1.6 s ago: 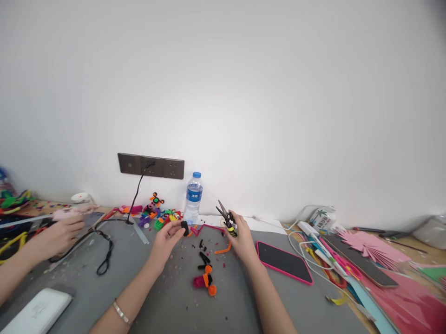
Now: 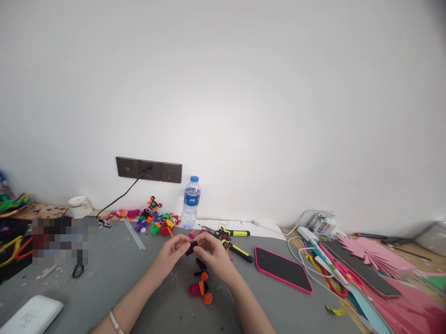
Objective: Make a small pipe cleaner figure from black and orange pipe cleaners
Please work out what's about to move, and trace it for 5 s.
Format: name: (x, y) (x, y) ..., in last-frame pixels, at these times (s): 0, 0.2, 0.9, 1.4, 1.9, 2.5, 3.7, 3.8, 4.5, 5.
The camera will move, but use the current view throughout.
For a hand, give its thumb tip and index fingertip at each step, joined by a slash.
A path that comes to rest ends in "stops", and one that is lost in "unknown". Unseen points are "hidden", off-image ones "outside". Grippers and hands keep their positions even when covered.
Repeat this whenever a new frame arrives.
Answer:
coiled black pipe cleaner piece: (192, 247) (194, 244) (195, 245) (194, 249) (194, 252) (194, 250) (195, 250) (196, 249) (195, 252) (196, 255)
left hand: (192, 241)/(192, 245) (189, 240)/(190, 243) (190, 247)/(192, 249) (192, 252)/(191, 253) (195, 256)/(188, 258) (193, 252)/(190, 254) (193, 251)/(190, 253) (193, 251)/(192, 250) (194, 254)/(192, 255) (193, 255)/(193, 256)
right hand: (194, 247)/(193, 243) (197, 245)/(196, 241) (196, 245)/(192, 242) (195, 247)/(192, 246) (195, 251)/(191, 251) (197, 247)/(194, 248) (197, 244)/(195, 246) (198, 242)/(197, 244) (196, 245)/(195, 249) (194, 244)/(195, 251)

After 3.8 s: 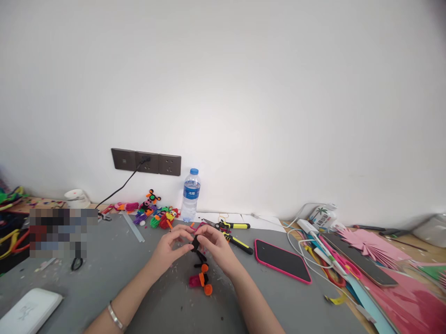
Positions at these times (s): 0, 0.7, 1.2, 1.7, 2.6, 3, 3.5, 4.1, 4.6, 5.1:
coiled black pipe cleaner piece: (195, 242) (194, 245) (195, 248) (195, 244) (196, 247) (195, 248) (195, 247) (194, 244) (195, 244) (203, 235)
left hand: (192, 244)/(192, 244) (193, 248)/(191, 248) (192, 248)/(192, 249) (188, 242)/(192, 246) (193, 246)/(191, 248) (194, 249)/(191, 251) (194, 248)/(191, 251) (192, 245)/(191, 247) (193, 246)/(188, 250) (189, 236)/(181, 242)
right hand: (198, 236)/(196, 237) (195, 238)/(195, 243) (194, 238)/(195, 244) (194, 236)/(194, 241) (195, 237)/(195, 243) (194, 238)/(194, 245) (195, 238)/(194, 244) (196, 237)/(191, 240) (196, 238)/(193, 241) (207, 225)/(205, 227)

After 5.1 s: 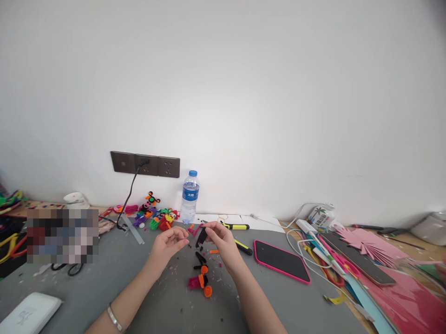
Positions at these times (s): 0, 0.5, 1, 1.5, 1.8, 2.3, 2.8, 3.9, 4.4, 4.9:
coiled black pipe cleaner piece: (202, 237) (204, 233) (204, 234) (204, 235) (203, 234) (202, 236) (199, 236) (192, 238) (202, 228) (204, 225)
left hand: (189, 238)/(180, 243) (180, 226)/(182, 226) (180, 226)/(182, 228) (179, 227)/(181, 228) (182, 228)/(183, 230) (181, 227)/(182, 228) (178, 225)/(174, 239) (190, 242)/(189, 230) (182, 231)/(180, 232) (169, 226)/(167, 219)
right hand: (206, 227)/(204, 229) (209, 225)/(207, 226) (209, 225)/(207, 227) (209, 225)/(206, 227) (208, 225)/(206, 228) (207, 225)/(205, 228) (205, 227)/(199, 229) (195, 235)/(196, 237) (207, 227)/(207, 229) (206, 230)/(210, 229)

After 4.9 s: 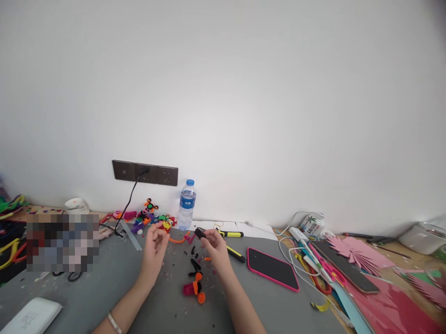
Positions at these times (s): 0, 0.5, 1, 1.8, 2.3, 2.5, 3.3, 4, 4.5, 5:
coiled black pipe cleaner piece: (200, 233) (187, 245) (184, 245) (185, 246) (184, 247) (184, 246) (183, 244) (186, 243) stops
left hand: (167, 234)/(165, 227) (183, 248)/(184, 237) (183, 248)/(183, 247) (183, 249)/(185, 247) (184, 250)/(184, 248) (183, 248)/(183, 247) (183, 244)/(181, 246) (186, 243)/(184, 244) stops
right hand: (202, 238)/(205, 237) (195, 249)/(191, 244) (195, 248)/(192, 249) (193, 249)/(191, 253) (193, 251)/(190, 253) (203, 239)/(200, 237) (243, 227)/(243, 235) unknown

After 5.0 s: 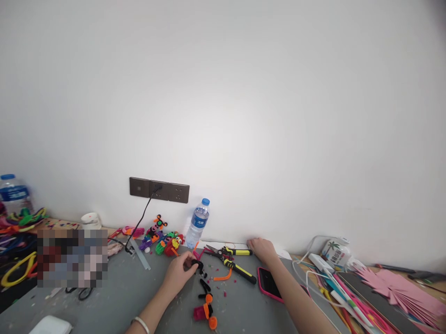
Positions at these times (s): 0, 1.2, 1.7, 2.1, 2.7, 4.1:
coiled black pipe cleaner piece: (197, 263) (195, 253) (197, 253) (198, 258) (180, 243) (180, 243)
long orange pipe cleaner: (196, 248) (196, 248) (196, 248) (196, 248) (196, 248) (211, 245)
left hand: (196, 263)/(195, 263) (196, 255)/(194, 252) (194, 256)/(194, 253) (198, 259)/(196, 261) (184, 244)/(181, 238) (185, 243)/(182, 241)
right hand: (250, 240)/(252, 248) (197, 252)/(198, 250) (200, 255)/(196, 252) (203, 255)/(201, 256) (209, 256)/(205, 261) (218, 235)/(215, 237)

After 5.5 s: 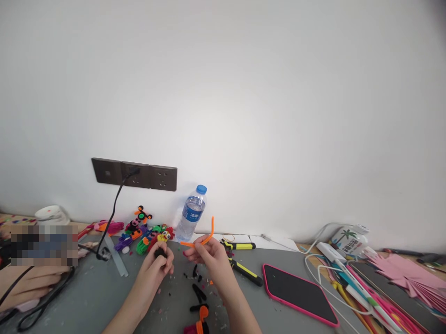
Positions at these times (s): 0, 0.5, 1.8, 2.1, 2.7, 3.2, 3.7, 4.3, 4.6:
coiled black pipe cleaner piece: (160, 253) (158, 256) (159, 261) (159, 259) (158, 257) (171, 274) (156, 259) stops
long orange pipe cleaner: (204, 241) (194, 252) (203, 238) (192, 243) (195, 246) (193, 247) (192, 246) (191, 252) (194, 251)
left hand: (172, 252)/(166, 256) (175, 248)/(173, 253) (179, 252)/(179, 254) unknown
right hand: (196, 239)/(197, 246) (182, 252)/(185, 258) (206, 232)/(199, 240) (194, 238)/(190, 247) (194, 238)/(188, 249) (192, 240)/(184, 250) (194, 237)/(188, 248) (188, 247)/(185, 261) (191, 244)/(185, 254)

